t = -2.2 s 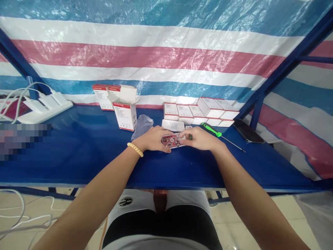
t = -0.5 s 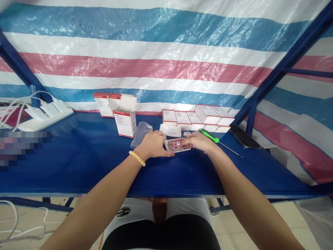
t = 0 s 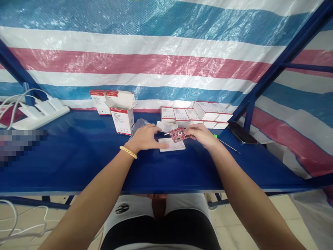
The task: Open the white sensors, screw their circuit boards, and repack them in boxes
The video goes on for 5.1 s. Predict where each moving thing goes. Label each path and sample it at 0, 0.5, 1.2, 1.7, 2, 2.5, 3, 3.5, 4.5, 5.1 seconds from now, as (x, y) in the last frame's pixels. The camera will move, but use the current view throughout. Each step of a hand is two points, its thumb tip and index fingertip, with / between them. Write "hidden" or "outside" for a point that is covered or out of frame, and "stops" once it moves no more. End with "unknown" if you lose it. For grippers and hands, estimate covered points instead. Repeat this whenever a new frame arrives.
red circuit board: (178, 135) (174, 133) (202, 124) (176, 134) (173, 133) (169, 136) (166, 134) (164, 133) (162, 133) (170, 137)
left hand: (168, 146)/(162, 133) (164, 132)/(160, 139) (155, 133)/(150, 140) (168, 139)/(162, 142) (165, 134)/(160, 138) (171, 144)/(171, 129) (168, 139)/(167, 134) (163, 124)/(163, 140) (171, 137)/(169, 135) (172, 143)/(170, 135)
right hand: (183, 131)/(184, 135) (178, 132)/(179, 133) (207, 121)/(207, 123) (179, 131)/(175, 130) (176, 133)/(172, 134) (172, 136)/(172, 139) (180, 142)/(175, 129) (178, 137)/(180, 130) (184, 125)/(179, 130) (174, 149)/(171, 134)

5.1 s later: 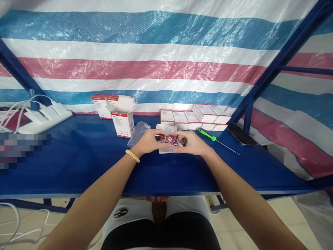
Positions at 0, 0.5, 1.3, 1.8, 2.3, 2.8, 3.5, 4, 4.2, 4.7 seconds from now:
red circuit board: (169, 140) (175, 140) (173, 144) (171, 144) (171, 145) (171, 147) (168, 147) stops
green terminal block module: (184, 141) (188, 140) (184, 143) (184, 144) hidden hidden (183, 144) (183, 145) (178, 142) (178, 145)
left hand: (171, 145)/(169, 137) (168, 154)/(169, 130) (165, 157)/(164, 144) (168, 156)/(165, 143) (167, 156)/(166, 144) (168, 158)/(167, 145) (167, 157)/(173, 143) (166, 156)/(172, 145) (164, 154)/(170, 144) (163, 154)/(170, 144)
right hand: (173, 151)/(170, 137) (178, 148)/(173, 136) (176, 152)/(173, 142) (175, 154)/(169, 141) (177, 155)/(170, 141) (175, 157)/(170, 143) (176, 152)/(174, 145) (183, 149)/(175, 143) (179, 147)/(176, 136) (178, 145)/(175, 140)

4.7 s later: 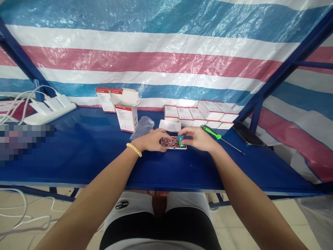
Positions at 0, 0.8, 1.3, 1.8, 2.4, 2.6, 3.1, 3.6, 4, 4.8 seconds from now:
right hand: (182, 141)/(178, 136) (182, 150)/(177, 138) (181, 149)/(176, 143) (183, 149)/(181, 145) (182, 150)/(180, 145) (181, 147)/(178, 142) (179, 143)/(178, 140) (179, 146)/(181, 143) (191, 129)/(191, 131) (191, 130)/(189, 127)

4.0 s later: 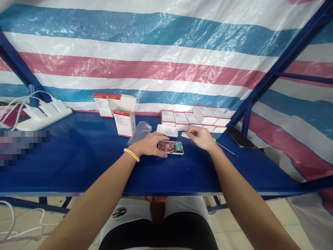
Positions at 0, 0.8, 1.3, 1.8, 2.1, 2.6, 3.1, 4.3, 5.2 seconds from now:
green and black screwdriver: (214, 140) (214, 140) (214, 140) (214, 140) (214, 140) (214, 140) (210, 137) (195, 125) (192, 126)
left hand: (167, 156)/(170, 140) (166, 156)/(168, 139) (169, 151)/(169, 142) (169, 146)/(169, 139) (175, 141)/(176, 136) (173, 137)/(174, 138) (156, 132)/(155, 134) (166, 133)/(168, 134) (164, 132)/(163, 137)
right hand: (188, 133)/(188, 135) (188, 134)/(185, 132) (198, 139)/(195, 140) (196, 135)/(195, 137) (175, 134)/(175, 138) (175, 134)/(176, 142) (203, 135)/(205, 131) (201, 117)/(209, 121) (196, 121)/(202, 119)

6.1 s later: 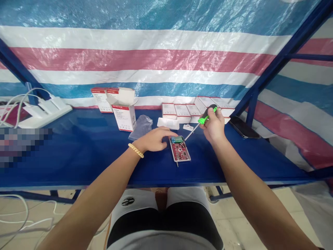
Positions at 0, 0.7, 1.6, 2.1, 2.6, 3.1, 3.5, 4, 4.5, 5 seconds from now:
red circuit board: (181, 151) (183, 149) (182, 149) (180, 146) (173, 138) stops
white sensor housing base: (180, 151) (181, 151) (180, 152) (178, 149) (172, 141) (172, 142) stops
green terminal block module: (177, 140) (172, 145) (170, 145) (169, 143) (164, 137) (164, 138) (162, 138) hidden hidden hidden
green and black screwdriver: (204, 119) (211, 117) (204, 120) (197, 120) (186, 112) (189, 113) (195, 113) (196, 113) (200, 112) (200, 112)
left hand: (166, 143)/(180, 138) (176, 157)/(183, 138) (176, 157)/(179, 143) (175, 153)/(176, 140) (171, 146)/(169, 134) (171, 147)/(170, 134) (168, 148)/(170, 134) (174, 137)/(168, 139) (174, 136)/(167, 139) (173, 133)/(167, 135)
right hand: (208, 105)/(210, 110) (218, 106)/(224, 96) (209, 113)/(218, 96) (196, 116)/(206, 96) (190, 105)/(193, 88) (188, 107)/(200, 91) (199, 105)/(213, 90) (203, 105)/(220, 91) (209, 105)/(225, 91) (207, 103)/(223, 92)

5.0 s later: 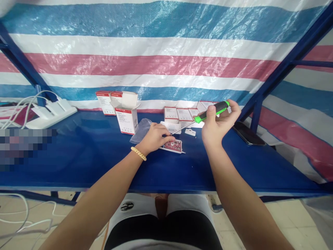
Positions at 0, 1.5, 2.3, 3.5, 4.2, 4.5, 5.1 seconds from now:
red circuit board: (174, 145) (174, 145) (175, 146) (181, 148) (178, 150) stops
white sensor housing base: (172, 149) (172, 149) (173, 149) (179, 153) (176, 153) (174, 152) (172, 152)
green terminal block module: hidden (164, 140) hidden hidden hidden hidden (164, 153)
green and black screwdriver: (202, 117) (206, 117) (211, 117) (215, 116) (209, 119) (207, 119) (202, 122)
left hand: (175, 138)/(168, 139) (170, 143)/(173, 141) (173, 143)/(174, 145) (180, 147)/(179, 145) (178, 146)/(178, 140) (175, 152)/(174, 143) (175, 153)/(174, 146)
right hand: (209, 109)/(226, 98) (214, 105)/(224, 97) (222, 104)/(230, 96) (230, 103)/(237, 97) (220, 105)/(226, 97) (217, 106)/(223, 97) (211, 109)/(219, 99)

